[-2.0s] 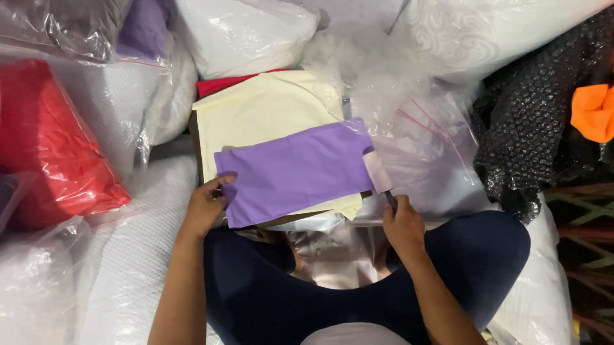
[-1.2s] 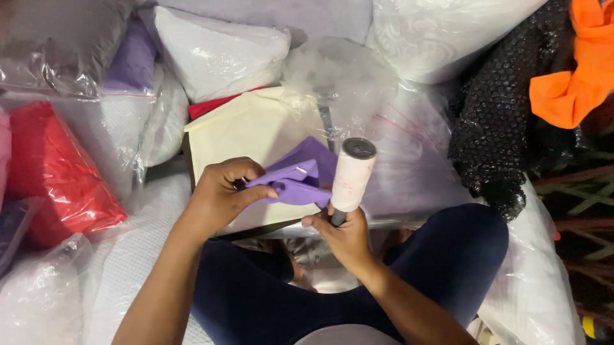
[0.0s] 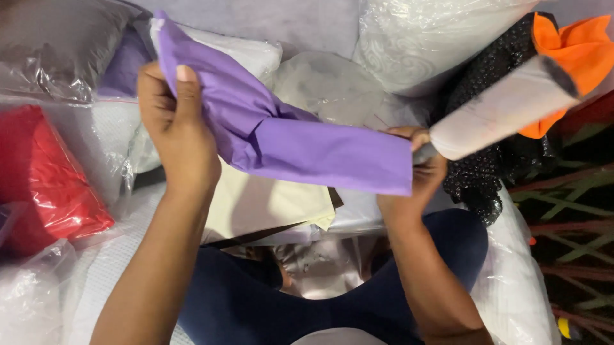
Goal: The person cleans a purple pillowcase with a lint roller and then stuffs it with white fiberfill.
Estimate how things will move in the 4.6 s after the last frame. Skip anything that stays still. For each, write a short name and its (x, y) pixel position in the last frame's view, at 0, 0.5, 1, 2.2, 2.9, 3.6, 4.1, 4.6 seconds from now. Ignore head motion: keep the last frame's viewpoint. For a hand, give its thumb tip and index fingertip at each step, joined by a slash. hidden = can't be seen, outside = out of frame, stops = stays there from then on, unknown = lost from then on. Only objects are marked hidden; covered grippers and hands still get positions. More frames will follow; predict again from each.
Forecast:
purple pillowcase: (278, 139) (268, 192) (259, 198) (262, 181) (267, 184) (263, 180) stops
lint roller with grey handle: (485, 117) (309, 216) (279, 183) (269, 163) (265, 152) (300, 132) (307, 153) (333, 157)
left hand: (188, 75)/(191, 81) (182, 179)/(178, 180) (186, 187)/(180, 188) (192, 191)/(189, 189) (187, 193)/(184, 192) (184, 186)/(183, 188) (203, 207)/(199, 202) (201, 209)/(197, 203)
right hand: (388, 150)/(405, 150) (297, 247)/(297, 241) (293, 201)/(290, 190) (289, 176)/(289, 167) (289, 164)/(287, 158) (310, 158)/(311, 156) (317, 184)/(318, 170) (338, 189)/(340, 177)

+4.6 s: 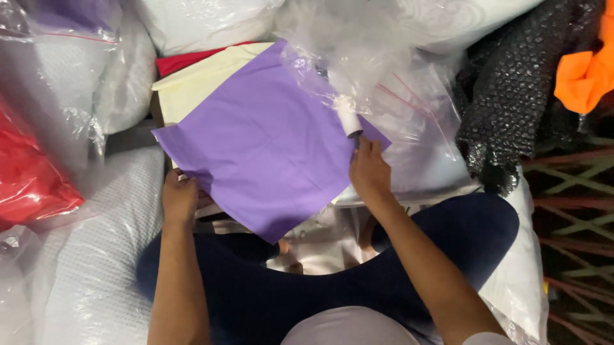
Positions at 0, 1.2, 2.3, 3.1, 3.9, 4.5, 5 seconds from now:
purple pillowcase: (273, 144) (282, 148) (274, 151) (261, 154) (271, 144) stops
lint roller with grey handle: (350, 123) (358, 164) (301, 165) (279, 87) (286, 140) (302, 176) (305, 174)
left hand: (195, 180)/(189, 171) (237, 207)/(233, 198) (237, 204)/(233, 197) (240, 211)/(233, 198) (239, 203)/(213, 188) (294, 190)/(291, 166) (307, 194)/(307, 168)
right hand: (353, 161)/(356, 147) (371, 197)/(367, 183) (326, 191)/(320, 179) (291, 119)/(289, 106) (308, 169)/(303, 152) (330, 201)/(316, 189) (328, 209)/(323, 191)

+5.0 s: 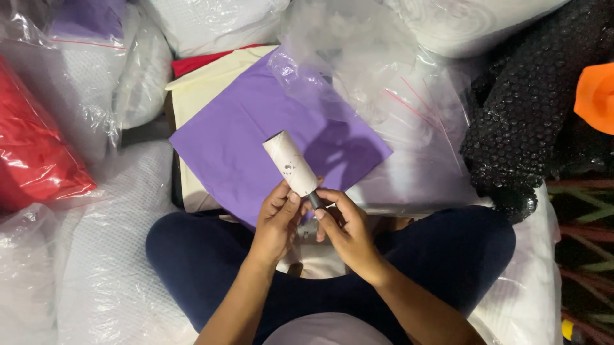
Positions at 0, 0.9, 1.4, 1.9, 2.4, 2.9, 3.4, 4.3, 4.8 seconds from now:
lint roller with grey handle: (298, 176) (303, 184) (302, 188) (304, 191) (302, 193) (280, 175) (267, 122) outside outside
left hand: (298, 196)/(302, 171) (293, 191)/(305, 174) (304, 198)/(307, 183) (302, 197)/(311, 185) (300, 198)/(310, 186) (293, 185)/(291, 173) (258, 152)/(264, 137) (226, 157)/(208, 142) (227, 165)/(206, 149)
right hand: (318, 213)/(315, 195) (330, 205)/(320, 204) (316, 202)/(322, 186) (313, 205)/(317, 201) (311, 204)/(312, 199) (305, 210)/(310, 194) (305, 165)/(300, 153) outside outside

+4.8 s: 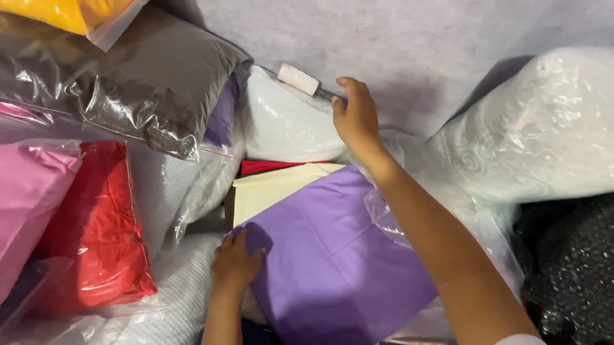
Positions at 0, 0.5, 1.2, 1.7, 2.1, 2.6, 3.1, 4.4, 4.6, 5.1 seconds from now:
purple pillowcase: (334, 259) (331, 268) (377, 316) outside outside outside (375, 292) (391, 311) (386, 305) (367, 302)
lint roller with grey handle: (309, 85) (359, 131) stops
left hand: (262, 252)/(241, 230) (240, 237)/(214, 213) (265, 261)/(261, 256) outside/(306, 309) outside (276, 295)/(253, 289) (295, 316)/(294, 305) (349, 328)/(350, 318) (321, 325)/(326, 317) (279, 316)/(283, 305)

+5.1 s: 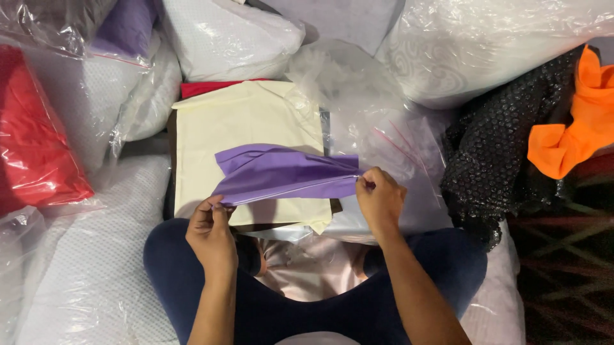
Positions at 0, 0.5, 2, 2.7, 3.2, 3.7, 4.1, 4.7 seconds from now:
purple pillowcase: (286, 175) (289, 177) (294, 188) (304, 180) (300, 159) (305, 154) (301, 126) (308, 156)
left hand: (220, 204)/(223, 195) (234, 202)/(212, 196) (233, 207)/(237, 207) (222, 181)/(227, 177) (205, 130)/(223, 132) (245, 147)/(233, 142) (186, 102)/(197, 107) (217, 139)/(222, 141)
right hand: (361, 180)/(364, 183) (384, 178)/(389, 183) (384, 177)/(386, 178) (380, 173)/(387, 162) (382, 148)/(380, 153) (369, 152)/(397, 128) (406, 132)/(426, 134) (404, 133)/(394, 138)

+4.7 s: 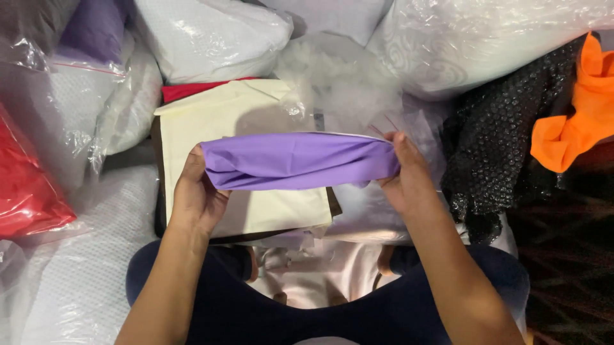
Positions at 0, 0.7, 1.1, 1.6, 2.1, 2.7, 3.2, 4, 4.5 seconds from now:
purple pillowcase: (299, 161) (304, 174) (286, 164) (293, 175) (296, 177) (304, 167) (293, 182) (301, 173) (303, 190)
left hand: (200, 148)/(206, 149) (232, 154)/(237, 181) (185, 147)/(211, 155) (244, 194)/(240, 193) (212, 169)/(225, 178) (216, 176)/(201, 175) (235, 197)/(242, 189) (245, 182)/(238, 177) (253, 211)/(252, 189)
right hand: (400, 132)/(390, 136) (382, 145)/(377, 147) (367, 162)/(369, 140) (352, 193)/(350, 185) (373, 163)/(368, 155) (406, 164)/(407, 157) (364, 200)/(356, 182) (359, 165)/(370, 145) (357, 202)/(354, 189)

